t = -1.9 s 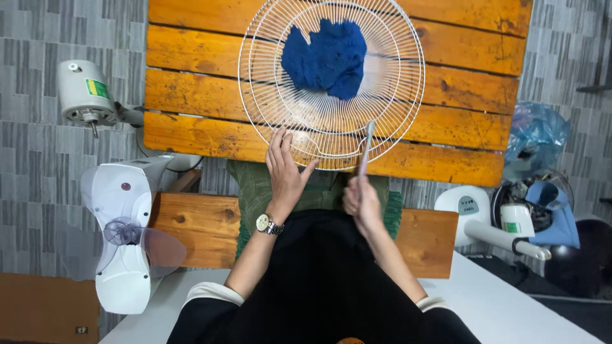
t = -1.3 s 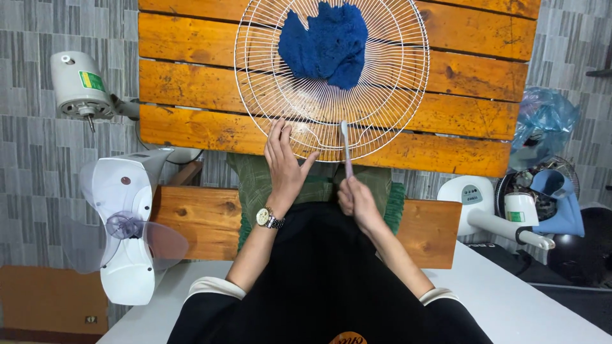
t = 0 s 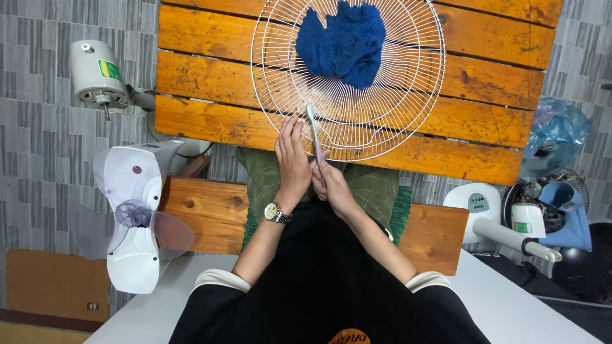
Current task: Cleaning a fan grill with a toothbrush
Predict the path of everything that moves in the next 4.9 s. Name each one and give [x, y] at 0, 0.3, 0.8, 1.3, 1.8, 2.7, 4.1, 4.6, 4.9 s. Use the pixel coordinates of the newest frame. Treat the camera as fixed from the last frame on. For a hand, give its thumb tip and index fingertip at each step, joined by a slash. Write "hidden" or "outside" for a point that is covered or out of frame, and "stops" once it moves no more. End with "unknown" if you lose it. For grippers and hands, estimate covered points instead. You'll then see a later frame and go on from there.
pale purple and white toothbrush: [317, 140] [347, 152] [321, 157] [322, 148] [334, 132] [345, 143] [381, 146] [381, 144] [342, 161]
right hand: [322, 159]/[320, 177] [355, 172]/[352, 188] [327, 175]/[325, 192] [325, 166]/[321, 183] [338, 149]/[332, 164] [349, 162]/[342, 175] [376, 164]/[365, 178] [376, 163]/[364, 178] [345, 178]/[340, 196]

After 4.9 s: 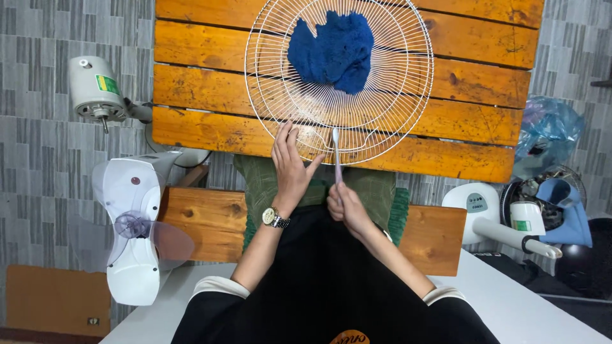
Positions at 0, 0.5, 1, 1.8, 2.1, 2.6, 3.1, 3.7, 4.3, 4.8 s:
pale purple and white toothbrush: [338, 163] [366, 150] [366, 148] [372, 163] [369, 147] [368, 156] [352, 159] [378, 150] [363, 157] [345, 160]
right hand: [341, 180]/[336, 198] [369, 170]/[362, 186] [366, 166]/[361, 183] [375, 179]/[370, 196] [374, 162]/[369, 179] [368, 172]/[360, 189] [356, 176]/[350, 194] [370, 169]/[361, 186] [359, 176]/[348, 190] [352, 177]/[345, 191]

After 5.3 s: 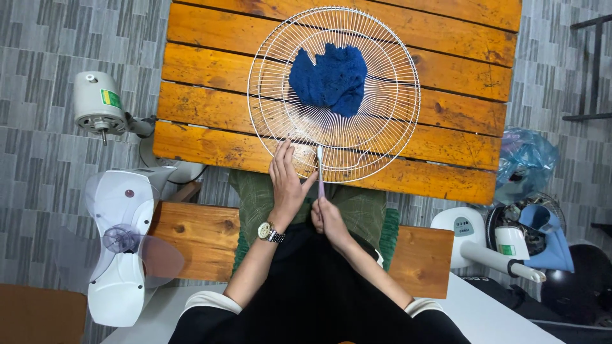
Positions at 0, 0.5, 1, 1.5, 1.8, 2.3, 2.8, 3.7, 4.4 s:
pale purple and white toothbrush: [320, 180] [340, 180] [376, 173] [369, 172] [318, 180] [358, 177] [353, 168] [301, 150] [302, 163]
right hand: [325, 195]/[319, 210] [340, 198]/[331, 210] [375, 188]/[365, 204] [367, 188]/[358, 202] [318, 197]/[316, 214] [355, 193]/[345, 207] [351, 186]/[343, 202] [308, 166]/[299, 185] [312, 180]/[308, 198]

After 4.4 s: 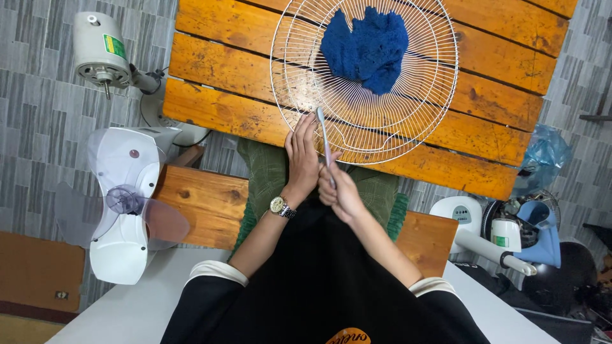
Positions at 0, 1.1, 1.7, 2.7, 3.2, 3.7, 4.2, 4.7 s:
pale purple and white toothbrush: [326, 142] [303, 117] [295, 124] [311, 114] [291, 128] [315, 112] [286, 131] [314, 114]
left hand: [343, 154]/[317, 123] [303, 128]/[300, 118] [292, 131]/[292, 122] [310, 124]/[310, 119] [291, 138]/[291, 133] [312, 123]/[314, 117] [283, 141]/[284, 132] [309, 127]/[311, 121]
right hand: [335, 161]/[329, 179] [321, 195]/[319, 186] [337, 192]/[334, 183] [420, 103]/[421, 107] stops

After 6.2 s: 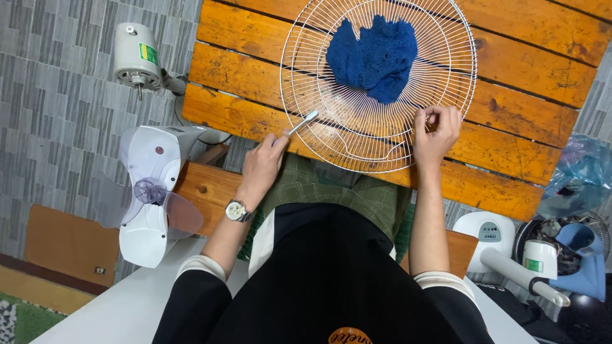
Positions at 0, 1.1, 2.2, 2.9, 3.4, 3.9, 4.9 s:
pale purple and white toothbrush: [290, 134] [303, 124] [288, 142] [301, 133] [305, 129] [304, 132] [320, 125]
left hand: [283, 144]/[288, 138] [293, 137]/[302, 130] [284, 152]/[287, 143] [295, 148]/[298, 139] [299, 144]/[305, 135] [298, 146]/[301, 137] [311, 139]/[315, 130]

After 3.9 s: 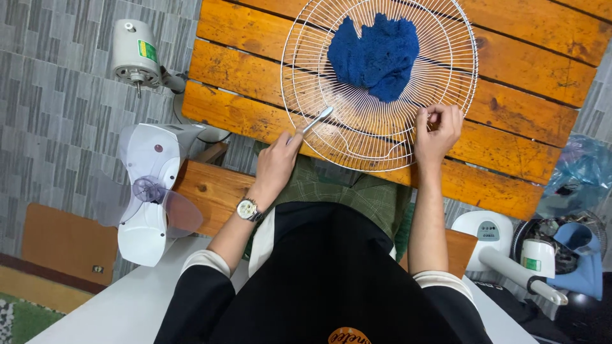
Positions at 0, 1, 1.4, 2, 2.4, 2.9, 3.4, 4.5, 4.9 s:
pale purple and white toothbrush: [305, 130] [321, 123] [293, 151] [318, 128] [311, 137] [302, 146] [327, 121] [336, 114] [316, 144]
left hand: [298, 145]/[302, 136] [312, 137]/[316, 128] [291, 161]/[291, 150] [313, 141]/[316, 133] [303, 152]/[308, 142] [298, 157]/[301, 149] [316, 136]/[322, 122] [320, 128]/[329, 117] [305, 159]/[313, 148]

